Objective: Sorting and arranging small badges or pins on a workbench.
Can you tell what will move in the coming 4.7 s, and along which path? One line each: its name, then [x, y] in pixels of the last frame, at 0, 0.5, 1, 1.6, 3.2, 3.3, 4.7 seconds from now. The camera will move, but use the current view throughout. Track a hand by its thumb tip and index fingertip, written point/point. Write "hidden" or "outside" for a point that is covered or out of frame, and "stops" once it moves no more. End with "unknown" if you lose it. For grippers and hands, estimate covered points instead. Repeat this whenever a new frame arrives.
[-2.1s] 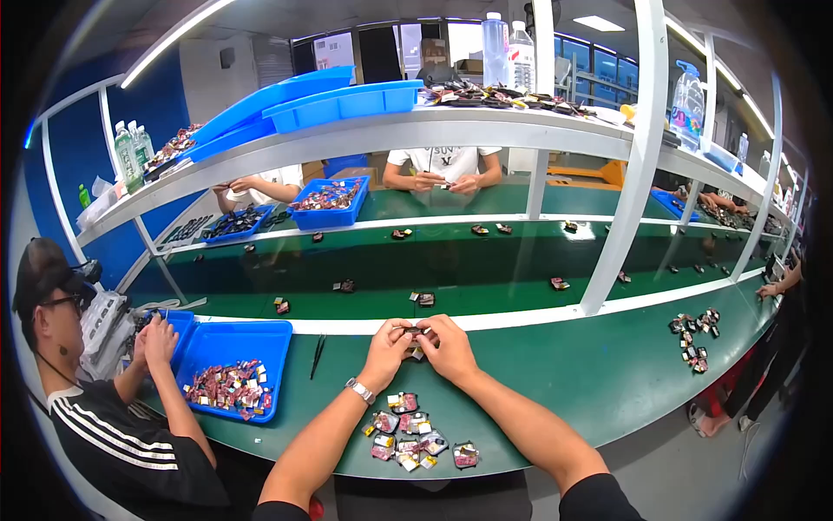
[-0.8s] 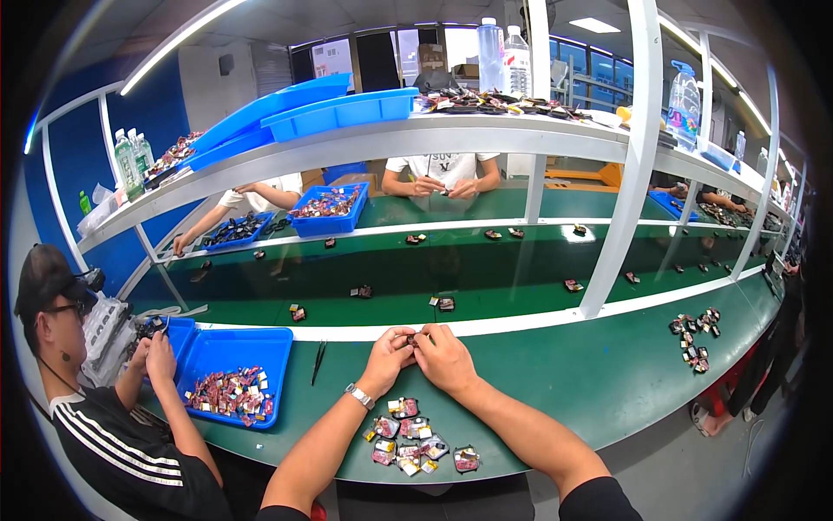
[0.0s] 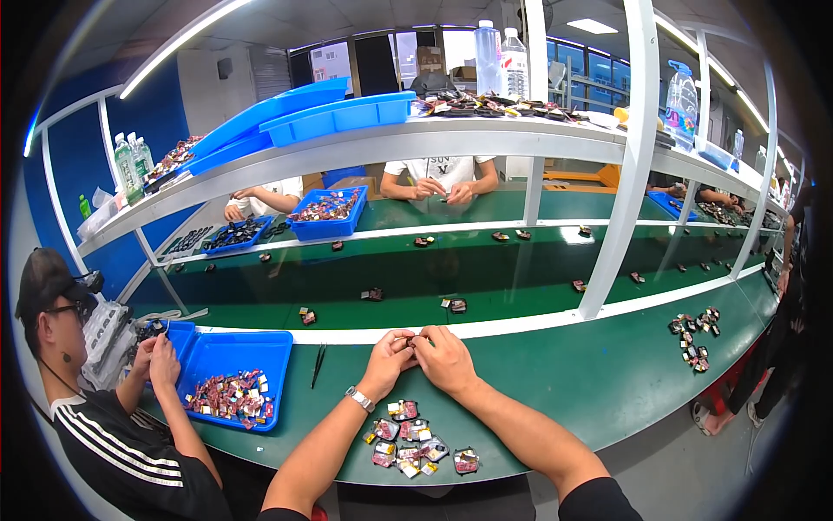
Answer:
right hand: [420, 351]/[420, 344] [422, 351]/[424, 345] [421, 353]/[417, 346] [421, 350]/[418, 346] [430, 340]/[428, 329] [441, 329]/[440, 316] [428, 353]/[425, 349]

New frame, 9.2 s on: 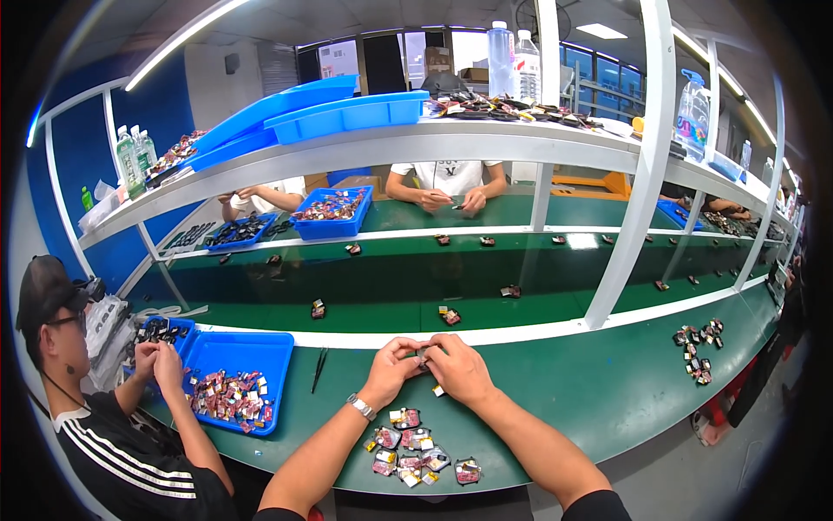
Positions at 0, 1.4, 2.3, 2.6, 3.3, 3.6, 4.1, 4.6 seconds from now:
small black module with pink circuit board and battery: [450, 317] [450, 317] [450, 317] [450, 317] [495, 308] [462, 345] [445, 418] [445, 418]
left hand: [418, 359]/[421, 344] [417, 361]/[423, 353] [417, 357]/[421, 342] [413, 355]/[421, 341] [407, 349]/[413, 335] stops
right hand: [433, 363]/[430, 354] [432, 364]/[431, 360] [426, 366]/[422, 357] [425, 364]/[420, 355] [496, 316]/[502, 299] [467, 351]/[468, 336] [424, 354]/[423, 341] [431, 355]/[427, 347]

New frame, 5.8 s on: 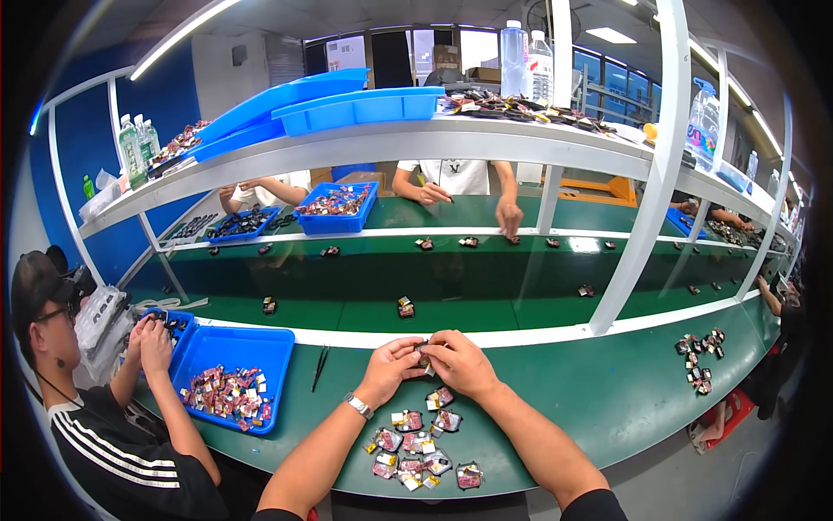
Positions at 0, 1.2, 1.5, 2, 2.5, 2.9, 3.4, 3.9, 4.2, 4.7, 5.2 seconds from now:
small black module with pink circuit board and battery: [424, 356] [436, 351] [450, 356] [486, 321] [507, 312] stops
small black module with pink circuit board and battery: [405, 307] [405, 307] [405, 307] [405, 307] [420, 310] [364, 395] [418, 370] [413, 369] [423, 365] [442, 365] [445, 369]
right hand: [434, 358]/[427, 350] [429, 352]/[428, 344] [429, 352]/[431, 342] [477, 315]/[480, 309] [441, 318]/[460, 301] [437, 377]/[427, 341] [437, 366]/[433, 350] [436, 366]/[433, 358] [435, 363]/[435, 359] [433, 367]/[431, 363] [430, 367]/[428, 359]

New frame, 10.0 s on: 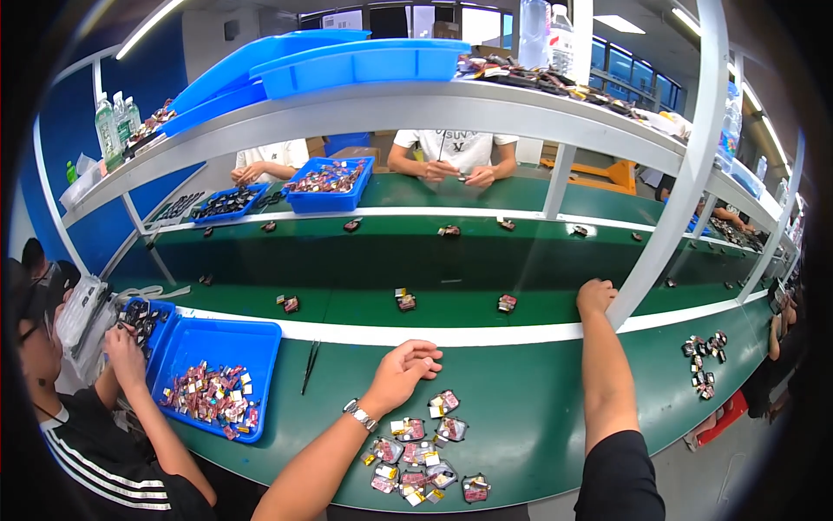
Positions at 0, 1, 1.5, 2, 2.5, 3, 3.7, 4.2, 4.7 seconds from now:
small black module with pink circuit board and battery: hidden [563, 292] [620, 306] [620, 306] [620, 306] [620, 306] [620, 306] [620, 306] hidden
small black module with pink circuit board and battery: [406, 301] [406, 301] [406, 301] [414, 342] [444, 384] stops
left hand: [430, 362]/[435, 349] [423, 363]/[430, 356] [429, 360]/[436, 354] [394, 333]/[404, 334] [420, 356]/[432, 342] [422, 366]/[433, 346] [419, 357]/[427, 344] stops
right hand: [591, 288]/[601, 286] [532, 295]/[547, 271] [529, 276]/[542, 262] [427, 340]/[433, 299] [442, 373]/[433, 346] [437, 366]/[436, 359] [432, 367]/[429, 361] [427, 363]/[422, 355] [425, 368]/[420, 356]

